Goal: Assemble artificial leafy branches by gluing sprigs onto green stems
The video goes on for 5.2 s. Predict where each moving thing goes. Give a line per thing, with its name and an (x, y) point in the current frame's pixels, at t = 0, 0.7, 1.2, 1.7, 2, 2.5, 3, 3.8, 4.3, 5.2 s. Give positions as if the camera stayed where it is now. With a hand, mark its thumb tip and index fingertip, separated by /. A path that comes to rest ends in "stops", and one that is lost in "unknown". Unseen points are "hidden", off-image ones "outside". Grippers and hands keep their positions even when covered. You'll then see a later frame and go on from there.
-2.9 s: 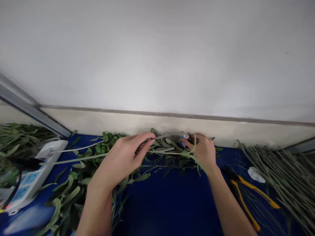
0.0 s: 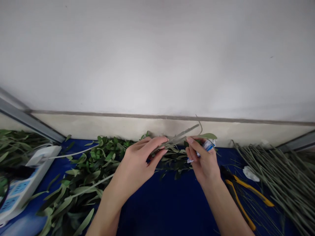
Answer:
white and blue glue tube: (204, 149) (209, 148) (208, 149) (208, 148) (211, 152) (215, 153) (214, 162) (216, 161) (219, 147) (200, 147)
long forked green stem with leaves: (153, 151) (152, 149) (147, 154) (152, 151) (143, 157) (145, 157) (142, 158) (143, 152) (139, 150) (142, 141)
left hand: (163, 150)/(169, 141) (163, 148)/(170, 146) (161, 151)/(171, 150) (162, 149)/(169, 146) (160, 155)/(163, 138) (158, 157)/(163, 152) (153, 150)/(165, 145) (155, 143)/(163, 138) (155, 144)/(163, 140) (161, 145)/(171, 141)
right hand: (187, 139)/(191, 141) (189, 138)/(195, 140) (188, 137)/(195, 142) (188, 138)/(196, 142) (186, 148)/(196, 148) (185, 152)/(195, 151) (182, 158)/(192, 159) (182, 155)/(194, 159) (204, 143)/(212, 138) (195, 151)/(194, 145)

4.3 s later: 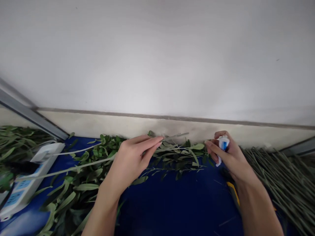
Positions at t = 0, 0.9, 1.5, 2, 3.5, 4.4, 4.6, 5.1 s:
white and blue glue tube: (222, 148) (203, 148) (205, 149) (206, 149) (207, 148) (183, 140) (183, 143) (182, 143)
long forked green stem with leaves: (142, 149) (146, 140) (145, 141) (146, 141) (145, 140) (128, 138) (125, 138) (122, 140)
left hand: (158, 144)/(166, 139) (164, 145)/(174, 141) (164, 147)/(175, 142) (164, 147)/(177, 143) (162, 145)/(175, 143) (146, 142)/(152, 135) (144, 142)/(149, 137) (140, 143)/(145, 139)
right hand: (207, 144)/(215, 140) (198, 151)/(197, 146) (200, 152)/(199, 147) (201, 152)/(200, 148) (204, 151)/(202, 144) (183, 141)/(185, 137) (183, 143)/(187, 142) (183, 144)/(192, 147)

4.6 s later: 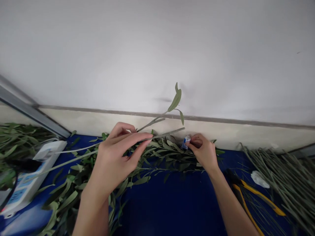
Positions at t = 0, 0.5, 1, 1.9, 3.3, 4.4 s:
long forked green stem with leaves: (128, 138) (124, 140) (110, 145) (102, 148) (144, 142) (147, 144)
small green leaf sprig: hidden hidden hidden (137, 189) (214, 170) (211, 161)
left hand: (148, 141)/(153, 137) (143, 143)/(149, 138) (129, 146)/(133, 142) (126, 149)/(132, 147) (160, 149)/(170, 145) (161, 152)/(173, 149)
right hand: (186, 142)/(191, 142) (186, 143)/(196, 147) (195, 143)/(197, 143) (147, 183)/(146, 189) (199, 156)/(200, 155) (202, 156)/(218, 153)

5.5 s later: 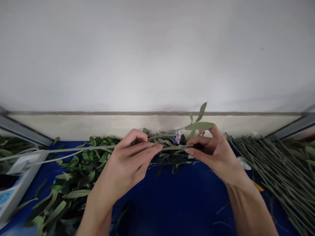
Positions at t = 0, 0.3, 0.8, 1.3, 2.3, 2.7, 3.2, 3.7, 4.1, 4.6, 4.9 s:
small green leaf sprig: (198, 148) (199, 148) (201, 146) (199, 146) (198, 146) (197, 145) (197, 146) (197, 146) (198, 147) (197, 146) (191, 148)
left hand: (153, 151)/(166, 148) (154, 150)/(168, 148) (156, 150)/(169, 149) (155, 151)/(170, 150) (156, 150)/(168, 151) (154, 149)/(165, 148) (153, 150)/(164, 148) (155, 151)/(166, 148) (155, 151)/(168, 150) (153, 149)/(165, 146) (151, 147)/(162, 142)
right hand: (187, 148)/(200, 135) (188, 148)/(198, 135) (190, 147)/(200, 136) (186, 148)/(199, 134) (187, 145)/(203, 135) (188, 145)/(203, 135) (187, 147)/(203, 135) (185, 147)/(201, 135) (186, 147)/(201, 136) (187, 146)/(198, 135) (198, 135)/(192, 132)

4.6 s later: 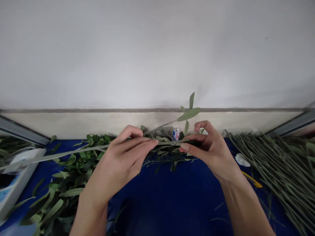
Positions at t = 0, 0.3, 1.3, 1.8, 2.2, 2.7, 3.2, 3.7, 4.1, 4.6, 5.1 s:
white and blue glue tube: (176, 134) (176, 134) (176, 134) (176, 134) (176, 134) (176, 134) (176, 134) (176, 134) (176, 134) (173, 134) (181, 141)
long forked green stem with leaves: (135, 141) (132, 142) (133, 141) (133, 141) (134, 141) (127, 139) (123, 138) (121, 137) (117, 139) (117, 139) (111, 138)
small green leaf sprig: (194, 144) (188, 146) (188, 142) (188, 142) (188, 141) (178, 140) (173, 134) (173, 133) (166, 135) (172, 133) (173, 122)
left hand: (149, 148)/(162, 144) (147, 145)/(158, 140) (146, 141)/(157, 136) (146, 142)/(159, 137) (148, 144)/(159, 137) (142, 139)/(151, 132) (136, 137)/(145, 130) (136, 137)/(146, 130) (132, 137)/(140, 132) (135, 141)/(143, 138) (134, 136)/(142, 130)
right hand: (184, 144)/(196, 132) (196, 132)/(190, 129) (183, 146)/(182, 139) (184, 145)/(181, 138) (187, 142)/(182, 138) (200, 135)/(198, 129) (196, 135)/(199, 129) (194, 132)/(194, 133) (182, 134)/(186, 137) (173, 136)/(180, 141) (184, 137)/(188, 136)

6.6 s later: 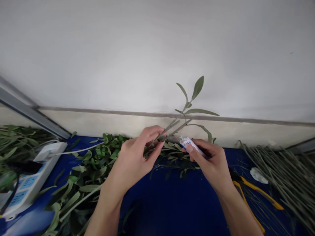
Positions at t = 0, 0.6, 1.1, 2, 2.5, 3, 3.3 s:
long forked green stem with leaves: (148, 148) (150, 151) (152, 150) (153, 152) (152, 152) (151, 150) (144, 146)
small green leaf sprig: (203, 129) (204, 132) (207, 133) (208, 135) (208, 135) (205, 134) (195, 129)
left hand: (160, 143)/(163, 131) (161, 144)/(165, 143) (162, 145)/(167, 142) (164, 147)/(169, 144) (163, 147)/(169, 143) (161, 145)/(167, 142) (155, 141)/(160, 137)
right hand: (186, 145)/(184, 150) (190, 146)/(189, 155) (189, 146)/(187, 152) (189, 147)/(188, 155) (189, 147)/(188, 154) (190, 147)/(188, 153) (192, 154)/(189, 148)

